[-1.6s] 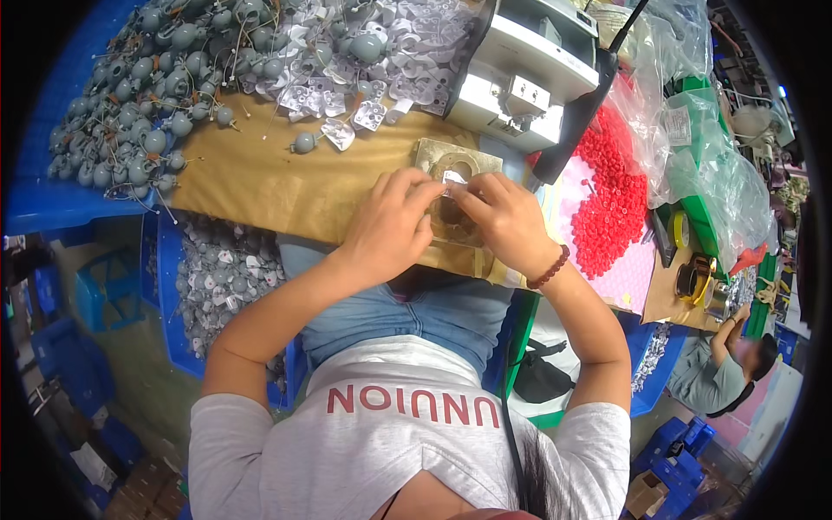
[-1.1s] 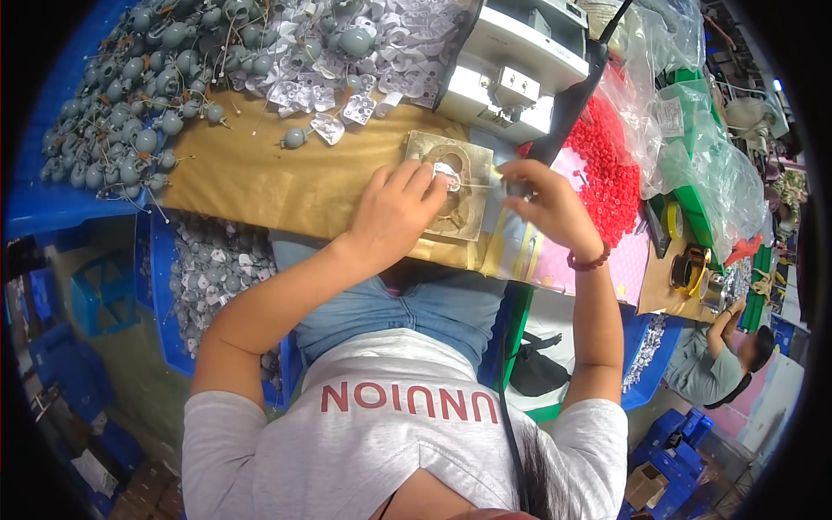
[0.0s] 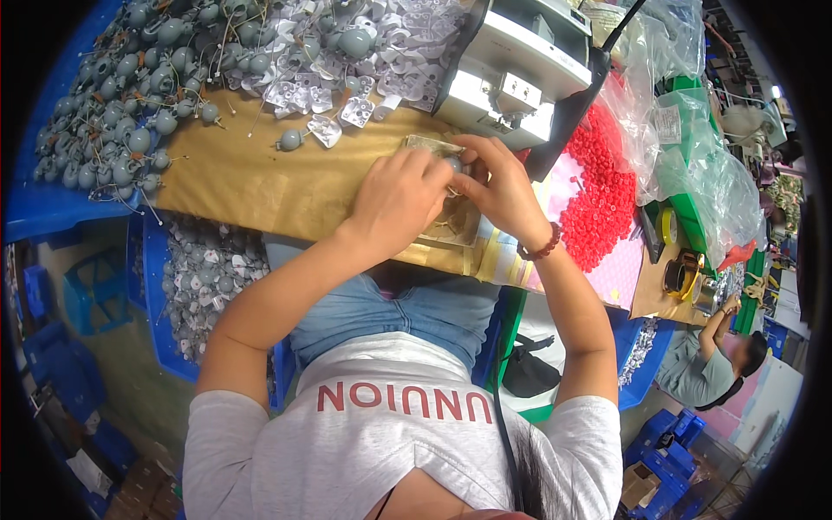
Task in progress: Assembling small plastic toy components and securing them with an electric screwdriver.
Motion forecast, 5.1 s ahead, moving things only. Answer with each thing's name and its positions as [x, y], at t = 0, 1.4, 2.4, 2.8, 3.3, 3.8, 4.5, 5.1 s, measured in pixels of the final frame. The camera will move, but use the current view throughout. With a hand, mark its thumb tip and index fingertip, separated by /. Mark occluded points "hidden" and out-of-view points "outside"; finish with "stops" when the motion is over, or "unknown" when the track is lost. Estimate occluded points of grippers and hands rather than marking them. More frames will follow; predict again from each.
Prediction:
black electric screwdriver: [569, 114] [570, 87] [544, 174] [562, 124] [571, 106] stops
white plastic toy shell: [324, 130] [324, 130] [324, 130] [324, 130] [324, 130] [324, 130] [331, 128] [495, 194]
left hand: [435, 196]/[442, 175] [440, 192]/[445, 168] [444, 189]/[446, 169] [438, 189]/[445, 161] [440, 197]/[448, 172] [438, 195]/[447, 170] [333, 145]/[327, 129] [467, 214]/[482, 194]
right hand: [454, 183]/[456, 144] [487, 106]/[534, 52] [448, 172]/[489, 109] [463, 148]/[509, 97] [507, 167]/[519, 146] [458, 125]/[455, 128] [577, 179]/[576, 169] [484, 204]/[469, 170]

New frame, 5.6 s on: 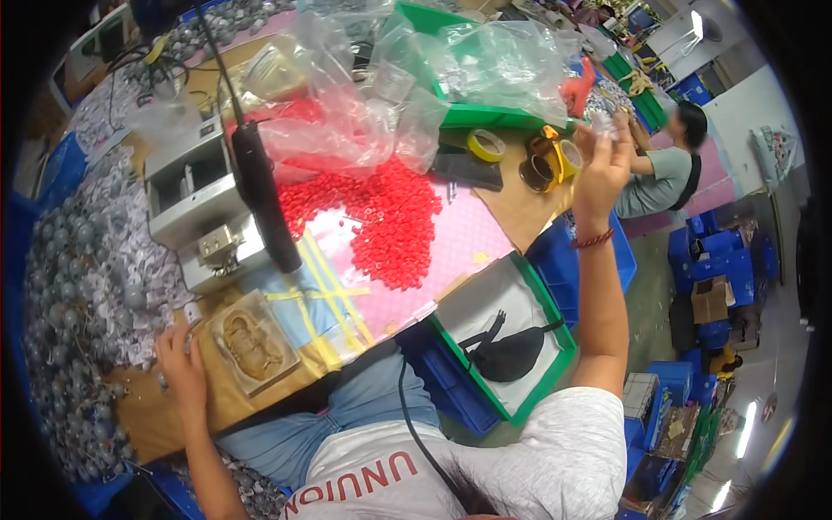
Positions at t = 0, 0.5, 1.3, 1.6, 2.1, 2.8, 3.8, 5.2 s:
clear plastic bag: [501, 68] [501, 68] [514, 56] [505, 59] [500, 56] [502, 50] [403, 124] [403, 124]
white plastic toy shell: hidden hidden [190, 358] [190, 360] [190, 359] [188, 362] [236, 351] [240, 341]
gray round toy part with cord: hidden hidden hidden hidden hidden hidden [131, 304] [106, 376]
left hand: [190, 343]/[181, 329] [188, 367]/[180, 353] [190, 365]/[182, 350] [191, 367]/[183, 352] [192, 366]/[184, 351] [192, 368]/[183, 355] [246, 363]/[240, 349] [131, 370]/[98, 343]
right hand: [602, 132]/[609, 114] [575, 108]/[588, 117] [567, 56]/[581, 53] [563, 104]/[573, 101] [525, 88]/[528, 84] [536, 45]/[536, 51] [356, 222]/[349, 218] [261, 338]/[247, 334]

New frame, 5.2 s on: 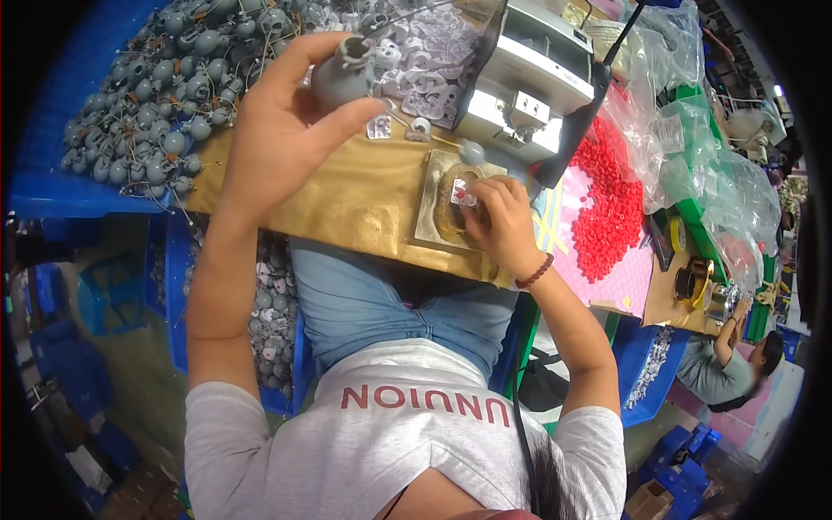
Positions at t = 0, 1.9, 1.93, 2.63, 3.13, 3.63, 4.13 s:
gray round toy part with cord: [343, 78] hidden hidden [518, 223] [506, 181] [472, 178] [476, 176]
left hand: [365, 108]/[363, 45] [429, 232]/[443, 228] [428, 231]/[443, 225] [441, 218]/[464, 197] [438, 217]/[463, 197] [445, 212]/[461, 189] [460, 205]/[474, 176]
right hand: [469, 207]/[468, 193] [477, 225]/[465, 197] [478, 224]/[465, 197] [511, 228]/[515, 208] [505, 191]/[501, 174] [466, 195]/[486, 175] [573, 120]/[595, 110]

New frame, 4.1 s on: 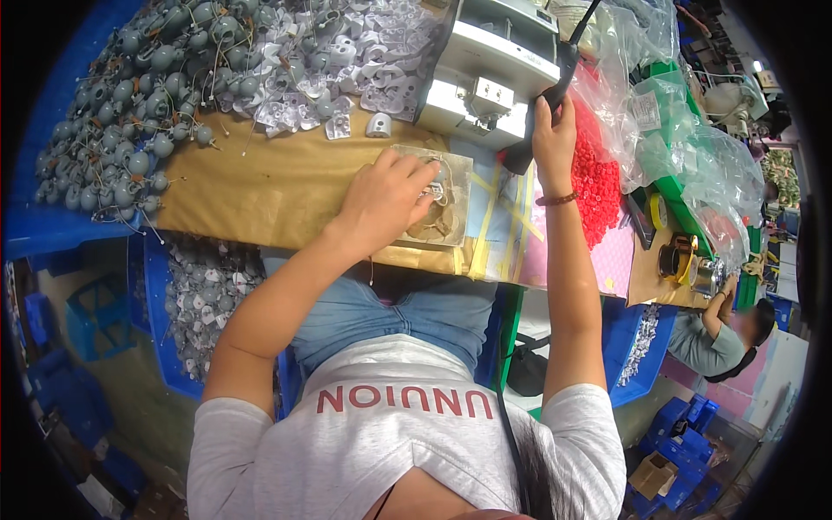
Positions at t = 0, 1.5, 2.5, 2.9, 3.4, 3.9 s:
black electric screwdriver: [546, 107] [532, 121] [545, 101] stops
gray round toy part with cord: [437, 169] hidden [438, 184] [434, 176] [421, 202] hidden
left hand: [424, 199]/[435, 168] [425, 198]/[428, 172] [428, 201]/[431, 177] [426, 197]/[428, 172] [392, 224]/[400, 200] [370, 144]/[381, 123]
right hand: [538, 102]/[561, 90] [448, 142]/[473, 103] [501, 154]/[509, 135] [445, 142]/[439, 147] [479, 143]/[468, 134] [572, 177]/[570, 172]

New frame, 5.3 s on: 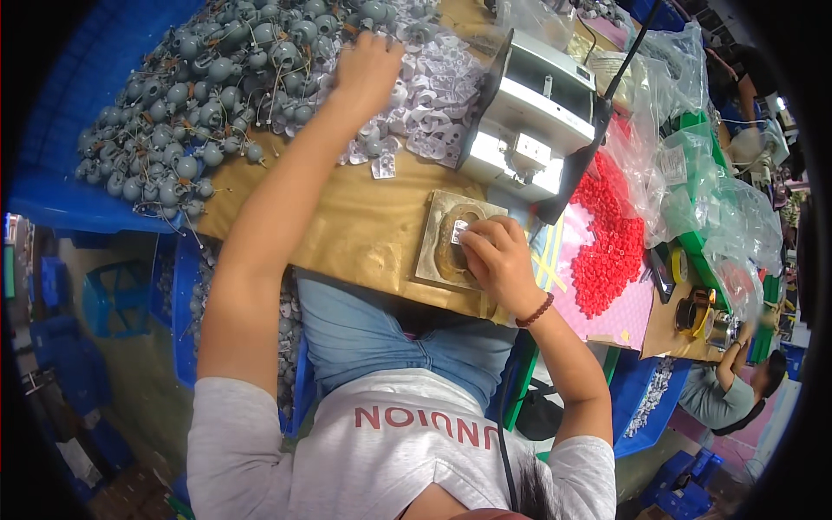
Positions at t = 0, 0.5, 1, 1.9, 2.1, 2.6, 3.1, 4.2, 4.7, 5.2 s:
gray round toy part with cord: hidden [461, 62] [405, 222] [415, 246] [445, 245] [532, 242] [474, 221] stops
left hand: [384, 71]/[398, 50] [456, 103]/[455, 36] [416, 252]/[421, 208] [414, 261]/[423, 230] [452, 268]/[464, 236] [455, 262]/[465, 238] [452, 257]/[459, 241] [461, 244]/[468, 218] stops
right hand: [471, 252]/[467, 235] [510, 217]/[529, 176] [492, 246]/[484, 228] [469, 265]/[466, 247] [489, 266]/[478, 250] [515, 244]/[529, 227] [470, 237]/[482, 211] [464, 233]/[509, 196] [471, 254]/[479, 248] [582, 159]/[604, 151]

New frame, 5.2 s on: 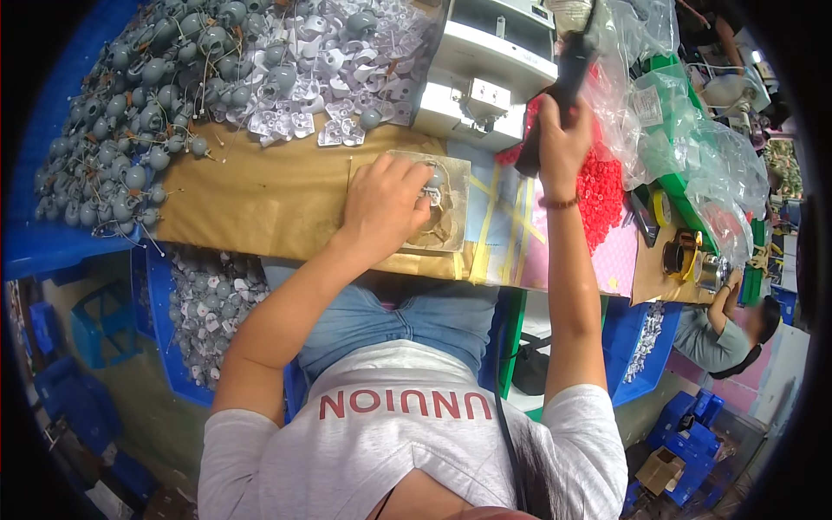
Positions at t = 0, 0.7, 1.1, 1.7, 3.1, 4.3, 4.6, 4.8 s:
black electric screwdriver: [555, 104] [525, 60] [533, 105] [547, 151] [543, 99] stops
white plastic toy shell: hidden hidden hidden hidden [352, 133] [346, 164] stops
white plastic toy shell: hidden hidden hidden hidden [330, 135] [325, 179] [339, 192] [422, 205]
left hand: [425, 200]/[430, 175] [425, 200]/[427, 175] [425, 200]/[426, 175] [421, 202]/[426, 179] [424, 207]/[426, 179] [325, 199]/[332, 175] [337, 204]/[347, 185] [416, 202]/[429, 189]
right hand: [547, 99]/[571, 90] [474, 63]/[499, 33] [441, 130]/[466, 116] [437, 171]/[461, 131] [447, 135]/[441, 138] [565, 174]/[564, 170] [531, 185]/[532, 177] [494, 194]/[496, 185]

